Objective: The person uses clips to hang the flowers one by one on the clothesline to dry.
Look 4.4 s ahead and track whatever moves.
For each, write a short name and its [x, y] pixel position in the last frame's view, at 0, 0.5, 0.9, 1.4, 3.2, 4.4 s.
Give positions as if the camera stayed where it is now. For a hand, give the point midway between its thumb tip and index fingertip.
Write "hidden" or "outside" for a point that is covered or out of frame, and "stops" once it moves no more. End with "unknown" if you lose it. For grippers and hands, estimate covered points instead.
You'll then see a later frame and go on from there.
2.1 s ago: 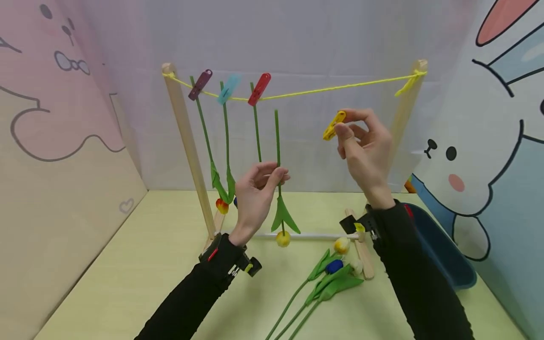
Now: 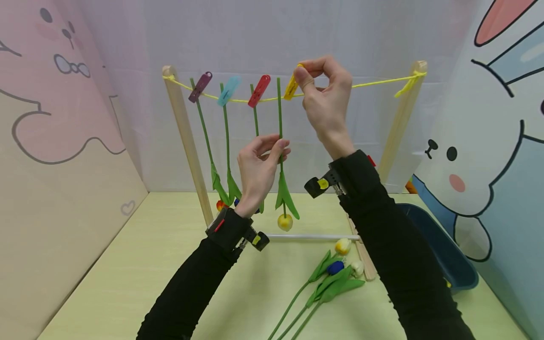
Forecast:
yellow clip: [292, 85] [288, 88] [287, 93] stops
teal clip: hidden hidden hidden hidden [402, 248] [406, 223]
left hand: [284, 140] [284, 139] [284, 139] [283, 140] [288, 281] [287, 279]

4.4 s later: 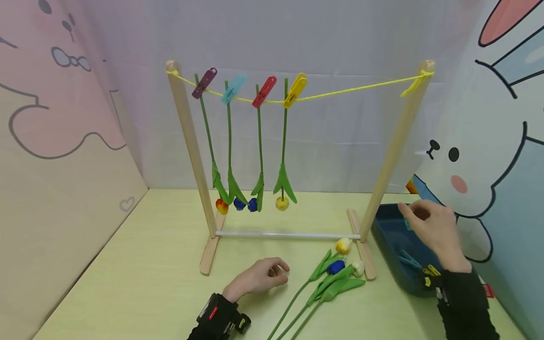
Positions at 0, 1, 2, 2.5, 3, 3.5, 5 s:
yellow and white tulip: [303, 286] [303, 286] [299, 287] [296, 283] [294, 281] [291, 267] [288, 221]
teal clip: [408, 224] [359, 215] [368, 209] [369, 209] [371, 208] [376, 207] [399, 201]
left hand: [288, 277] [294, 300] [287, 297] [286, 293] [285, 290] [287, 272] [262, 228]
right hand: [399, 212] [356, 217] [362, 212] [363, 211] [365, 210] [370, 209] [394, 201]

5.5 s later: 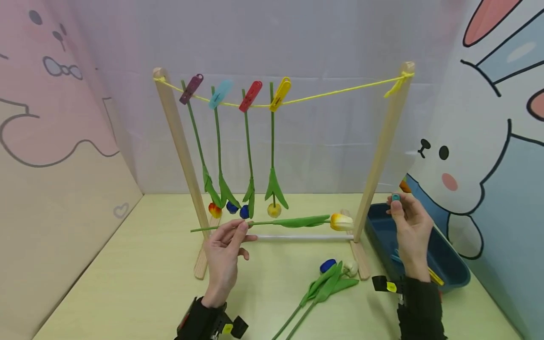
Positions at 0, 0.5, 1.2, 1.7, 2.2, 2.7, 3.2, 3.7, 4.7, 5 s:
yellow and white tulip: [272, 223] [265, 234] [297, 174] [302, 159] stops
teal clip: [395, 198] [389, 198] [375, 151] [339, 95] [316, 86] [307, 94] stops
left hand: [245, 224] [248, 222] [290, 174] [301, 151] [301, 145] [301, 145] [301, 146] [301, 220] [289, 295] [290, 294]
right hand: [390, 199] [384, 197] [376, 144] [342, 86] [321, 71] [312, 77] [317, 78] [363, 161] [400, 266] [399, 266]

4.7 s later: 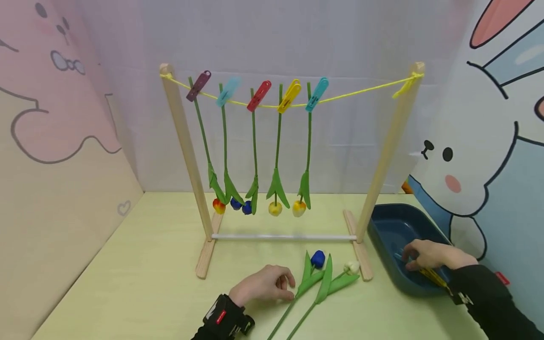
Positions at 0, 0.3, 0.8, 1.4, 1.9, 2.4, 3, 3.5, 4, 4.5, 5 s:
blue tulip: [293, 302] [293, 302] [293, 302] [293, 302] [293, 302] [297, 302] [296, 300] [294, 297] [289, 294] [287, 285] [295, 273]
light blue clip: [401, 257] [401, 255] [400, 251] [398, 247] [390, 215] [375, 210] [358, 205] [364, 204] [373, 202] [375, 200] [378, 200]
left hand: [292, 294] [293, 293] [293, 292] [293, 292] [295, 297] [292, 303] [291, 300] [291, 296] [288, 291] [285, 280] [288, 273]

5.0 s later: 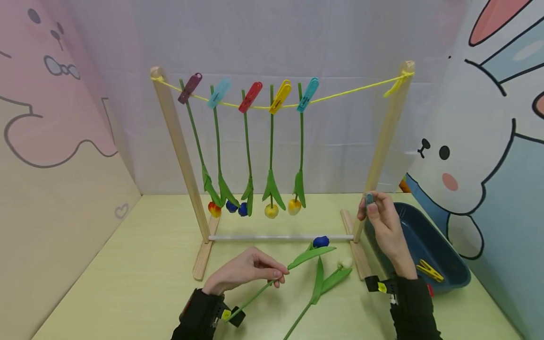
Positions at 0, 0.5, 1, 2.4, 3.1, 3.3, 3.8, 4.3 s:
blue tulip: [280, 274] [281, 265] [279, 261] [280, 237] [302, 214] [306, 205] [322, 177] [327, 152]
light blue clip: [370, 199] [371, 199] [372, 199] [378, 201] [378, 166] [376, 149] [367, 110] [357, 85]
left hand: [283, 274] [282, 267] [280, 261] [283, 240] [304, 218] [309, 210] [318, 183] [329, 154]
right hand: [366, 201] [368, 201] [368, 200] [378, 194] [381, 159] [380, 144] [369, 102] [363, 71]

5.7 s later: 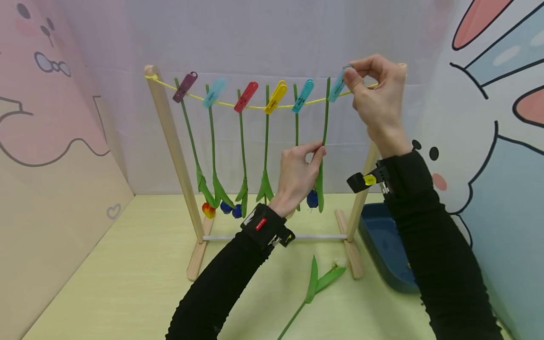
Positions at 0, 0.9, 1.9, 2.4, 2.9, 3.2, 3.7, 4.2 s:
left hand: [325, 147] [325, 148] [299, 279] [298, 300] [297, 303] stops
right hand: [343, 69] [340, 77] [395, 213] [408, 257] [403, 263] [403, 262] [405, 263] [408, 258]

